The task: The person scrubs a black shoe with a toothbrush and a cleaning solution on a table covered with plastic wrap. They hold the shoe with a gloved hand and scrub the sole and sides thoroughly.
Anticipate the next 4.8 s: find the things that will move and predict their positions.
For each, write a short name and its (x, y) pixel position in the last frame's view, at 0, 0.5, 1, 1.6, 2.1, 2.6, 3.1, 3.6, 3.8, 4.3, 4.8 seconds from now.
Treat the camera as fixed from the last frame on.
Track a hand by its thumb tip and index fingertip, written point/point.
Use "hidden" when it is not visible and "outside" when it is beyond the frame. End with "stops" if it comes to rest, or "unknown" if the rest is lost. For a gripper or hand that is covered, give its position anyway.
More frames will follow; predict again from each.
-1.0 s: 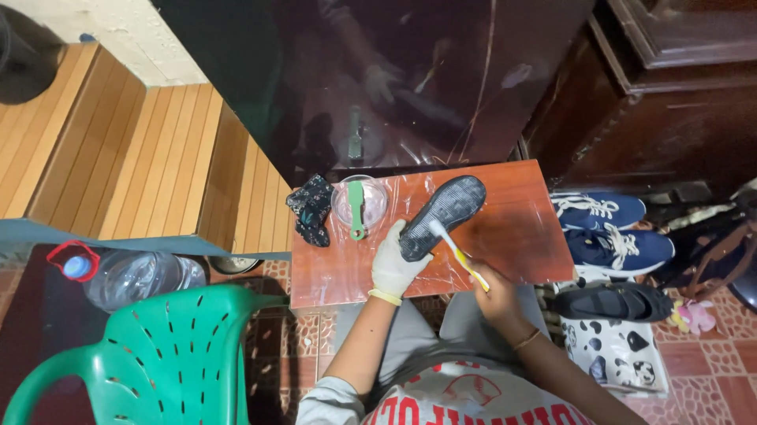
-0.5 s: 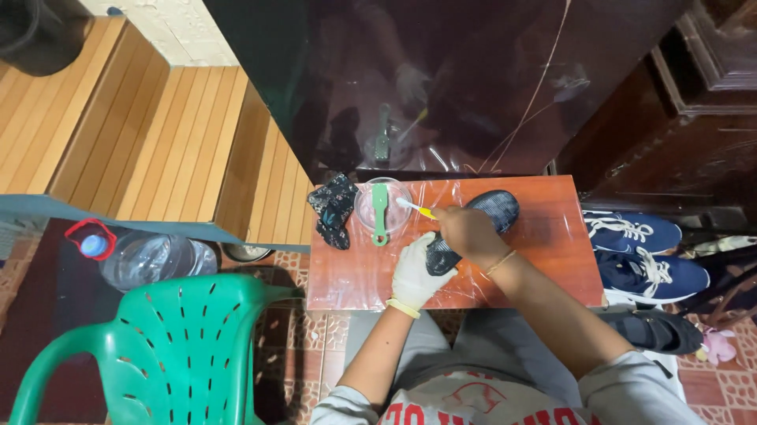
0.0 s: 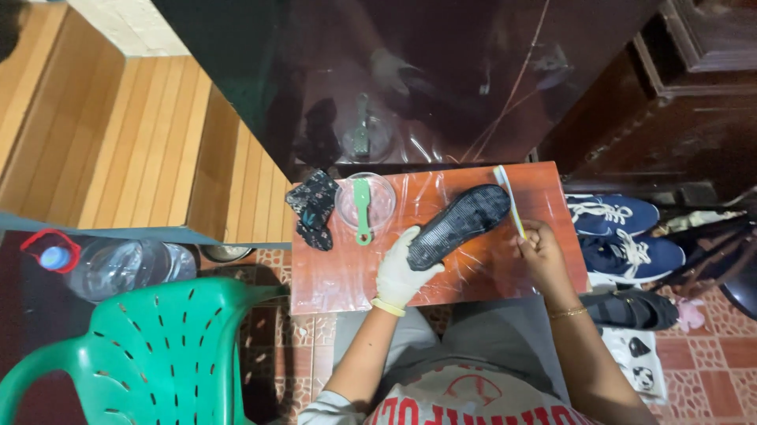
yellow and white toothbrush: (513, 207) (517, 235) (509, 241) (501, 239) (511, 218) (466, 242) (481, 231) (491, 223) (476, 233) (444, 265) (435, 277)
right hand: (521, 237)/(522, 219) (526, 260)/(520, 242) (521, 270)/(515, 254) (505, 262)/(500, 239) (517, 238)/(514, 223) (480, 261)/(470, 248) (499, 249)/(494, 240) (503, 249)/(494, 246) (491, 246)/(480, 239) (466, 291)/(445, 279) (461, 298)/(445, 285)

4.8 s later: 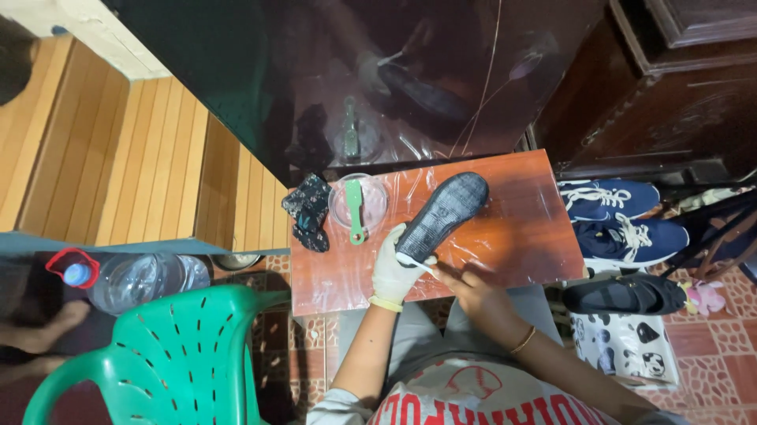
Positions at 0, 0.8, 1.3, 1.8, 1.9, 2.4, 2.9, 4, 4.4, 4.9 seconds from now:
black strap shoe: (442, 217) (440, 214) (437, 215) (441, 217) (440, 217) (443, 216) (441, 217) (452, 218) (459, 223) (451, 222)
yellow and white toothbrush: (431, 270) (462, 247) (460, 246) (453, 248) (438, 264) (457, 253) (476, 226) (453, 253) (456, 250) (435, 272)
left hand: (441, 255)/(407, 224) (437, 257)/(399, 225) (433, 256)/(395, 226) (439, 260)/(404, 226) (440, 261)/(405, 225) (429, 255)/(413, 226) (431, 256)/(418, 228) (432, 257)/(424, 234) (432, 257)/(424, 236) (422, 258)/(398, 226)
right hand: (457, 290)/(440, 278) (479, 266)/(466, 249) (482, 267)/(467, 260) (467, 269)/(451, 257) (461, 285)/(446, 270) (480, 273)/(465, 256) (495, 250)/(497, 245) (474, 271)/(457, 254) (478, 273)/(461, 253) (463, 291)/(448, 277)

